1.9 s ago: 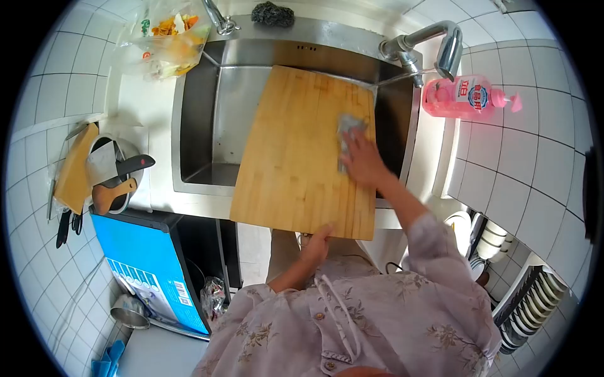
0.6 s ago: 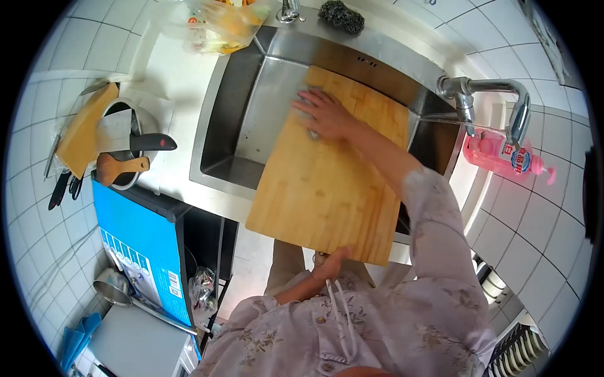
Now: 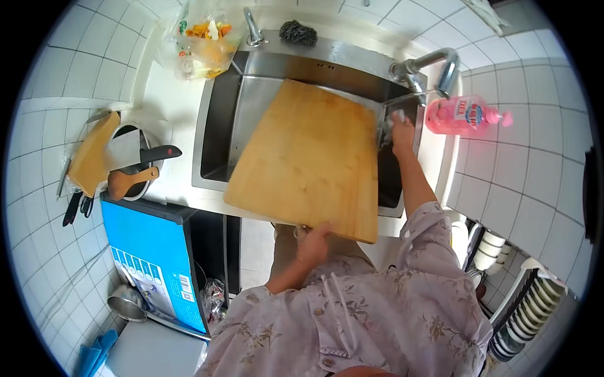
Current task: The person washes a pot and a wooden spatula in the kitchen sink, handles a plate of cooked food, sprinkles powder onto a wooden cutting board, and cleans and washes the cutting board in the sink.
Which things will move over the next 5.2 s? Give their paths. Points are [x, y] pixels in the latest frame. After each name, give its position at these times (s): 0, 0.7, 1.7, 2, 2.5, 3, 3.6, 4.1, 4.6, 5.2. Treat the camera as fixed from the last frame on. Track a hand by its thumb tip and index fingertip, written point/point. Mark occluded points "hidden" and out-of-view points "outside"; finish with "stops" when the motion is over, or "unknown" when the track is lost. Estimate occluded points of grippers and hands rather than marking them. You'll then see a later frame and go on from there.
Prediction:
wooden cutting board: [310, 158] [334, 170] [337, 165] [363, 172] [369, 179] [359, 179] [331, 175] [335, 183] [357, 192] [378, 193]
gray dishcloth: [393, 127] [413, 104] [342, 133] [360, 105] [355, 97] [354, 111] [353, 126] [339, 120] [329, 92] [368, 97]
chrome faucet spout: [446, 58] [438, 68] [443, 70] stops
left hand: [328, 227]/[328, 222] [329, 216]/[319, 202] [337, 219]/[330, 194] [354, 232]/[354, 201] [366, 220]/[362, 187] [348, 209]/[343, 176] [310, 210]/[295, 177] [318, 232]/[303, 197] [347, 251]/[338, 213] [363, 255]/[369, 227]
right hand: [393, 114]/[393, 115] [420, 91]/[415, 91] [345, 135]/[340, 119] [355, 101]/[353, 93] [355, 99]/[351, 81] [349, 115]/[345, 100] [348, 131]/[345, 122] [336, 119]/[331, 108] [334, 99]/[330, 77] [363, 102]/[359, 84]

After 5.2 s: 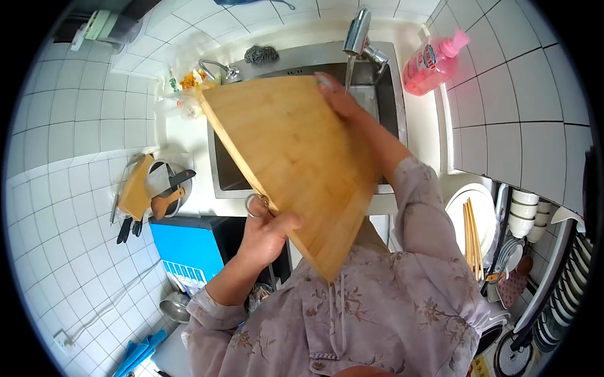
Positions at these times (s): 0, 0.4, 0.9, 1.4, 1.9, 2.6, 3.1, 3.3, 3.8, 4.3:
wooden cutting board: [298, 162] [304, 148] [276, 148] [277, 149] [280, 151] [253, 160] [240, 181] [240, 192] [239, 209] [242, 212]
gray dishcloth: [326, 85] [326, 109] [341, 133] [315, 134] [302, 99] [359, 134] [373, 84] [361, 103] [346, 104] [336, 105]
chrome faucet handle: [380, 65] [380, 65] [380, 65] [380, 65] [380, 65] [380, 65] [378, 62] [373, 55] stops
left hand: [300, 220]/[296, 193] [306, 191]/[303, 160] [242, 171]/[243, 150] [271, 176]/[266, 158] [288, 195]/[286, 163] [225, 198]/[219, 172] [215, 221]/[207, 197] [218, 231]/[211, 206] [223, 247]/[217, 222] [229, 249]/[222, 225]
right hand: [319, 91]/[315, 77] [325, 115]/[322, 97] [336, 137]/[332, 123] [312, 140]/[305, 126] [301, 99]/[297, 83] [355, 135]/[357, 127] [368, 72]/[367, 74] [357, 88]/[353, 93] [345, 87]/[339, 93] [341, 90]/[332, 90]

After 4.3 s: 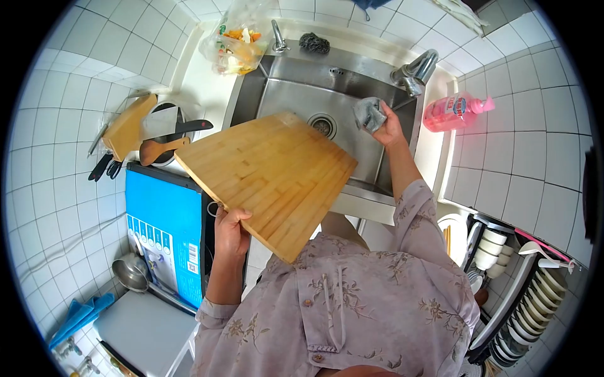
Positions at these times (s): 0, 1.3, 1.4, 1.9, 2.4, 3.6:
gray dishcloth: [369, 114] [357, 81] [354, 69] [355, 68] [363, 65] [363, 67]
right hand: [378, 104]/[370, 101] [369, 64]/[367, 70] [369, 52]/[367, 61] [365, 62]/[370, 60] [371, 67]/[386, 56] [367, 74]/[365, 63]

